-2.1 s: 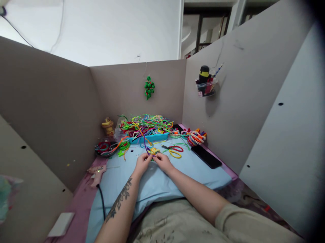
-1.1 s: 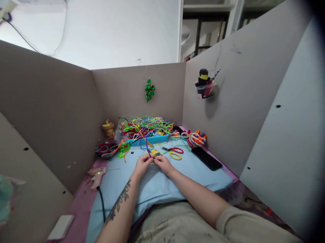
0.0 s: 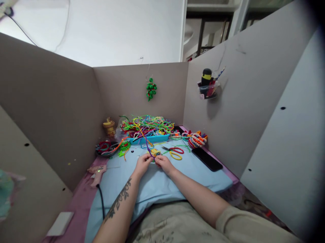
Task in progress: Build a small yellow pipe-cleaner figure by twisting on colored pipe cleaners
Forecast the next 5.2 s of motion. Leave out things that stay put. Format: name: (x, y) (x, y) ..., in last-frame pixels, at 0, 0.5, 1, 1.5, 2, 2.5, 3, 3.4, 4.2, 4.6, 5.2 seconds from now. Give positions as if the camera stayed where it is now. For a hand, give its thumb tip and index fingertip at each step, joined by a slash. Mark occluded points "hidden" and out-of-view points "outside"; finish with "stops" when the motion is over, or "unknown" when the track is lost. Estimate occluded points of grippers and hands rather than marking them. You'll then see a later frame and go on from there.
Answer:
right hand: (155, 159)/(157, 164) (155, 158)/(157, 163) (154, 158)/(155, 162) (155, 157)/(156, 160) (155, 157)/(156, 158) (156, 158)/(155, 159) (155, 159)/(154, 161) (154, 160)/(154, 162) (153, 160)/(153, 162) (153, 161)/(151, 162) (154, 160)/(154, 163)

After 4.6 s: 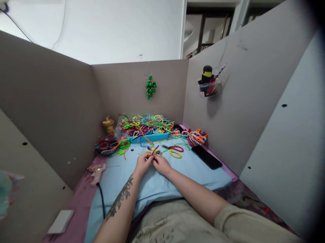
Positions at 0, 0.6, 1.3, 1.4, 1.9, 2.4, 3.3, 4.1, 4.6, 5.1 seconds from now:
left hand: (153, 156)/(153, 158) (150, 154)/(151, 155) (150, 155)/(150, 156) (151, 155)/(151, 155) (151, 156)/(151, 156) (153, 158)/(153, 158) (154, 157)/(155, 157) (153, 156)/(153, 157) (152, 156)/(151, 157) (145, 153)/(138, 145)
right hand: (153, 160)/(151, 160) (154, 158)/(153, 162) (156, 155)/(155, 158) (156, 155)/(156, 157) (157, 154)/(157, 156) (156, 153)/(155, 155) stops

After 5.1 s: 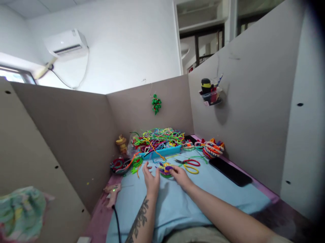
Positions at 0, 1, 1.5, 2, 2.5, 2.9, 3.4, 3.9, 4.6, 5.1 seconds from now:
left hand: (158, 169)/(150, 161) (164, 172)/(165, 175) (165, 173)/(166, 173) (162, 172)/(164, 171) (163, 173)/(164, 173) (162, 174)/(164, 174) (165, 173)/(165, 173) (165, 173)/(166, 175) (165, 174)/(166, 172) (169, 178)/(169, 172)

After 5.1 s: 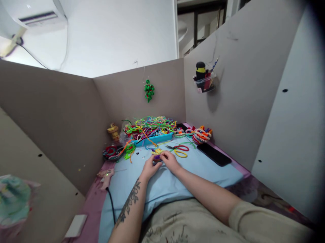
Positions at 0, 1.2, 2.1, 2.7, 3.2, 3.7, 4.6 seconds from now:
purple pipe cleaner: (157, 158) (162, 153) (155, 153) stops
left hand: (161, 163)/(160, 158) (159, 161)/(160, 160) (156, 157)/(157, 160) (155, 156)/(156, 158) (157, 158)/(159, 160) (155, 157)/(156, 158) (155, 156)/(156, 159)
right hand: (161, 156)/(160, 157) (164, 152)/(163, 154) (158, 158)/(159, 161) (159, 159)/(160, 162) (159, 159)/(160, 162) (158, 161)/(160, 164) (158, 160)/(156, 159)

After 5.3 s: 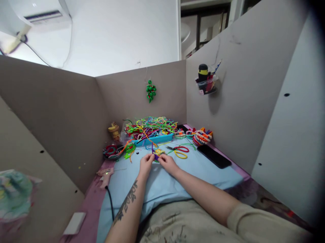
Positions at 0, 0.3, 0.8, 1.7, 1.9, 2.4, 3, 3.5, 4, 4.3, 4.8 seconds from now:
left hand: (155, 155)/(156, 156) (155, 156)/(154, 161) (154, 156)/(153, 161) (153, 156)/(152, 161) (153, 156)/(153, 160) (158, 158)/(158, 161) (155, 156)/(156, 158) (159, 161)/(159, 164) stops
right hand: (159, 159)/(159, 163) (160, 158)/(160, 161) (159, 159)/(157, 156) (158, 159)/(156, 156) (158, 159)/(157, 154) (159, 157)/(159, 160) (157, 160)/(159, 165) (161, 156)/(161, 159) (159, 158)/(159, 160) stops

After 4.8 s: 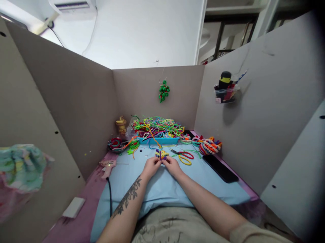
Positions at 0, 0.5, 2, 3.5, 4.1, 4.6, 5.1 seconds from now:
right hand: (163, 160)/(162, 162) (162, 160)/(161, 162) (171, 168)/(164, 167) (162, 162)/(162, 166) (165, 160)/(162, 151) (166, 159)/(162, 157) (164, 160)/(160, 160)

